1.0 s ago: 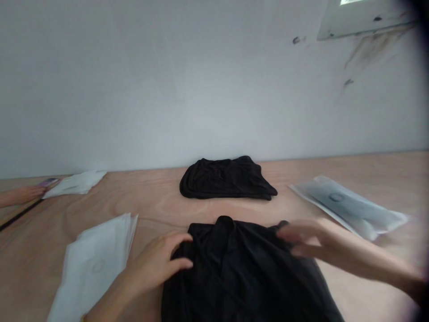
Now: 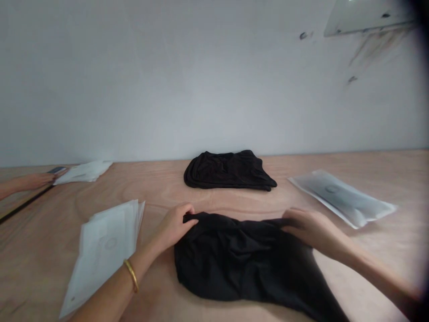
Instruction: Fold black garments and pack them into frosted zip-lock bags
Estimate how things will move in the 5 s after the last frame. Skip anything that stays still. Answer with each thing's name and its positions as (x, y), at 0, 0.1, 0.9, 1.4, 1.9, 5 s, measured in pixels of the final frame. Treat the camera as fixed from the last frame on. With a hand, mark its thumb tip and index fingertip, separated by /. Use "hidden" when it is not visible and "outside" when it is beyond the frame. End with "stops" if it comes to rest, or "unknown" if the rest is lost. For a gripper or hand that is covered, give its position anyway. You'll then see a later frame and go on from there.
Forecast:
black garment: (248, 258) (251, 252) (252, 249) (278, 259) (259, 268) (230, 268)
frosted zip-lock bag: (103, 257) (103, 257) (103, 257) (103, 257) (103, 257) (228, 266)
left hand: (196, 223)/(194, 223) (193, 225)/(193, 227) (213, 255)/(225, 255) (258, 263)/(246, 243) (235, 248)/(253, 251) (207, 295)/(221, 298)
right hand: (286, 229)/(286, 231) (291, 227)/(289, 230) (251, 291)/(233, 267) (275, 292)/(260, 262) (262, 262)/(248, 257) (274, 270)/(267, 273)

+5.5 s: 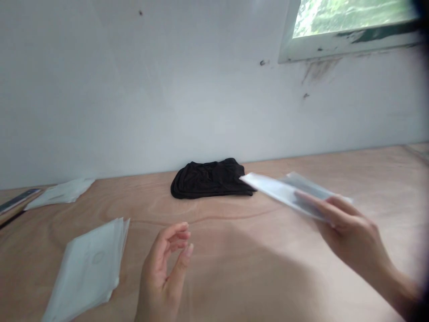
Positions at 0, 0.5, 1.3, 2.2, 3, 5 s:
black garment: (295, 197) (314, 187) (309, 188) stops
black garment: (211, 178) (211, 178) (211, 253) (233, 292) (238, 268) (250, 276)
frosted zip-lock bag: (290, 195) (311, 185) stops
frosted zip-lock bag: (87, 270) (87, 270) (87, 270) (87, 270) (87, 270) (179, 271)
left hand: (189, 243)/(186, 229) (181, 213)/(186, 214) (168, 260)/(176, 243) (185, 254)/(181, 248) (187, 276)/(197, 278) (191, 275)/(195, 282)
right hand: (311, 214)/(296, 193) (284, 197)/(281, 188) (267, 230)/(260, 224) (252, 234)/(248, 224) (232, 312)/(215, 294) (249, 268)/(233, 253)

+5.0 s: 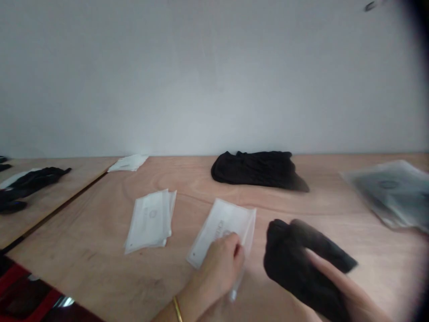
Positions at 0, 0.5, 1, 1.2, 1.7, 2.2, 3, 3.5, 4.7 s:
black garment: (305, 267) (302, 260) (259, 246) (253, 245) (274, 240) (329, 222) (374, 188) stops
black garment: (258, 169) (258, 169) (258, 169) (258, 169) (258, 169) (258, 169) (258, 164) (274, 239) (286, 259)
frosted zip-lock bag: (223, 240) (254, 248) (259, 254) (256, 250) (267, 241) (313, 213) (372, 185) stops
left hand: (233, 246)/(237, 253) (271, 269)/(280, 281) (291, 292)/(284, 286) (296, 312)/(285, 309) unknown
right hand: (306, 259)/(283, 240) (288, 251)/(279, 245) (286, 250)/(275, 246) (319, 302)/(304, 289) (308, 276)/(305, 280) (373, 218)/(359, 223) (304, 184)/(296, 184) unknown

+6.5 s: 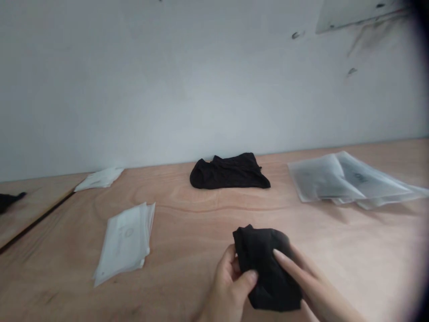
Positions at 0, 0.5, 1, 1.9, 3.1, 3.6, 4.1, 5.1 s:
black garment: (267, 267) (252, 264) (242, 263) (231, 246) hidden hidden (350, 165) (319, 172)
black garment: (229, 172) (229, 172) (229, 172) (229, 172) (229, 172) (229, 172) (229, 172) (241, 245)
frosted zip-lock bag: (123, 241) (123, 245) (218, 252) (234, 261) hidden (266, 245) (352, 163) (318, 170)
left hand: (267, 278)/(260, 249) (155, 220)/(152, 216) (246, 259)/(246, 269) (252, 259)/(258, 274) unknown

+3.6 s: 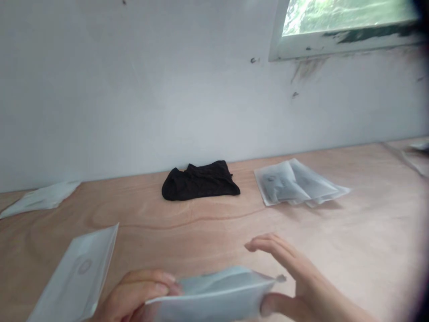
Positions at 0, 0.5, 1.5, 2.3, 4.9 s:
black garment: hidden (296, 175) (270, 190) stops
black garment: (200, 182) (200, 182) (211, 267) (216, 285) outside
frosted zip-lock bag: hidden (297, 174) (268, 188) stops
right hand: (256, 288)/(245, 265) (303, 182)/(293, 170) (240, 217)/(231, 205) (242, 231)/(237, 226) unknown

